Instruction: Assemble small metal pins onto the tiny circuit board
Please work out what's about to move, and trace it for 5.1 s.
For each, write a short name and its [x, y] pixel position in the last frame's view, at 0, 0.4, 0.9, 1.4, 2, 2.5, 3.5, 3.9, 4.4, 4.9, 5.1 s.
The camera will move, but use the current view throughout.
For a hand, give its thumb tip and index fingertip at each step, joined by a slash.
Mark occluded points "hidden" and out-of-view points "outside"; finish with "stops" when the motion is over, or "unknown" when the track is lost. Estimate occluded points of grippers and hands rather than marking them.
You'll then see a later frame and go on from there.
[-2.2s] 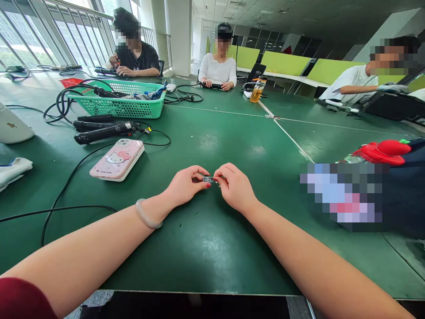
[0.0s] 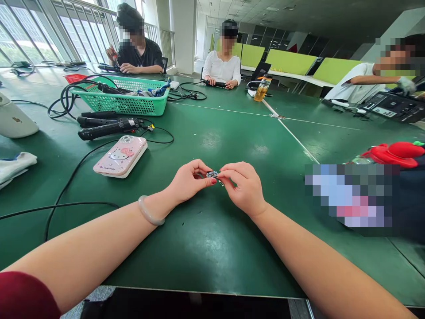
left hand: [219, 181]/[209, 175] [219, 182]/[210, 176] [218, 184]/[210, 176] [218, 177]/[211, 173] [216, 180]/[213, 175] [217, 182]/[212, 176] [217, 183]/[212, 177] [218, 181]/[220, 176] [173, 162]/[179, 158] [160, 158]/[162, 156] [163, 155]/[165, 152]
right hand: [221, 175]/[217, 178] [221, 175]/[215, 177] [220, 177]/[213, 178] [224, 174]/[215, 166] [222, 184]/[223, 189] [224, 183]/[224, 187] [221, 179]/[218, 177] [212, 185]/[217, 185] [221, 175]/[222, 183] [219, 182]/[218, 187] [219, 182]/[218, 187]

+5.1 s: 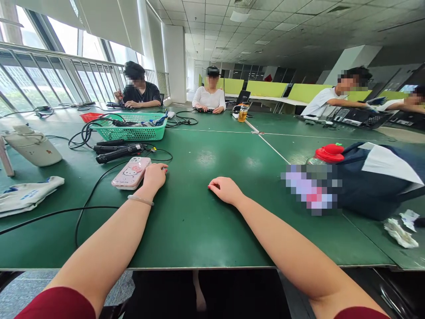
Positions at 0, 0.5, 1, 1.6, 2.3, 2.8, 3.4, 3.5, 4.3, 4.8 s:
left hand: [165, 169]/[167, 168] [208, 178]/[209, 176] [191, 167]/[193, 165] [209, 183]/[210, 184] [203, 182]/[208, 178] [205, 185]/[208, 178] stops
right hand: [211, 186]/[210, 191] [207, 189]/[207, 183] [210, 185]/[205, 182] [210, 199]/[208, 191] [209, 185]/[209, 183] [210, 182]/[210, 175] [209, 182]/[209, 170] stops

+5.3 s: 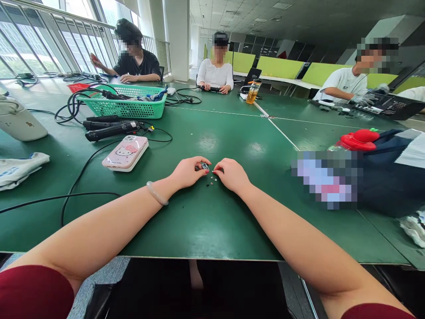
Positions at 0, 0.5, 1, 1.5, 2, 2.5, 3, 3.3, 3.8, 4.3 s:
right hand: [216, 171]/[215, 174] [213, 168]/[212, 170] [211, 167]/[214, 167] [210, 169]/[216, 176] [213, 180]/[214, 183] [213, 170]/[211, 173] [209, 182]/[210, 181] [209, 179]/[209, 181] [212, 167]/[213, 168] [214, 165]/[211, 163]

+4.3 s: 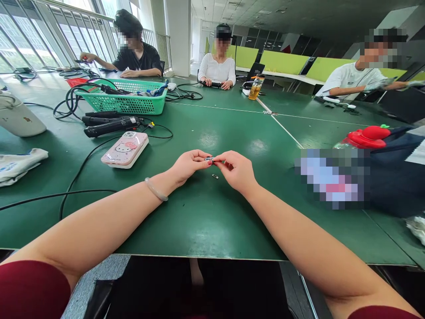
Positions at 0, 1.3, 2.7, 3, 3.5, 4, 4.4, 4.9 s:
tiny circuit board: [209, 159] [209, 162] [209, 163] [209, 164] [190, 153] hidden hidden hidden
left hand: [214, 164]/[210, 159] [213, 167]/[209, 160] [213, 169]/[209, 162] [214, 167]/[214, 161] [192, 156]/[195, 150] [161, 148]/[164, 145] [163, 146]/[164, 143] [191, 153]/[193, 150]
right hand: [216, 162]/[213, 160] [214, 170]/[216, 173] [215, 165]/[214, 163] [210, 169]/[214, 169] [212, 166]/[214, 165] [218, 165]/[217, 166] [217, 166]/[216, 166] [212, 173]/[210, 169]

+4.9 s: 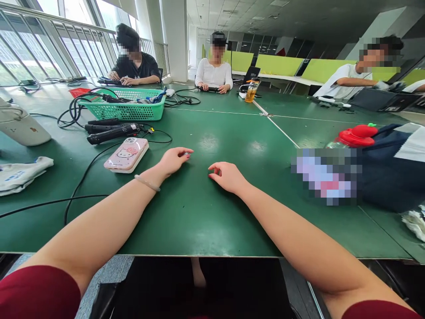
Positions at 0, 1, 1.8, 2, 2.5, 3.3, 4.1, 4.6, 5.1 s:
left hand: [189, 156]/[191, 153] [205, 167]/[208, 159] [209, 171]/[214, 161] [209, 171]/[213, 161] [211, 171]/[213, 158] [204, 165]/[206, 161] [204, 166]/[207, 162] [206, 169]/[206, 164] [205, 172]/[204, 166]
right hand: [210, 174]/[209, 171] [213, 168]/[211, 170] [212, 166]/[214, 163] [211, 166]/[214, 163] [210, 166]/[212, 162] [213, 173]/[212, 176] [216, 172]/[214, 173] [212, 176]/[212, 178] [211, 173]/[210, 177]

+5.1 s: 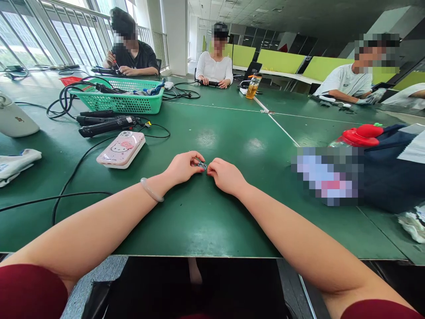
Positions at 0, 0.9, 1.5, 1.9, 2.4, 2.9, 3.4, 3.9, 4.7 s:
right hand: [210, 171]/[210, 175] [210, 173]/[211, 175] [212, 169]/[212, 174] [210, 165]/[209, 169] [204, 174]/[200, 171] [211, 166]/[207, 167] [212, 165]/[206, 164] [211, 162]/[206, 162] [213, 171]/[217, 173]

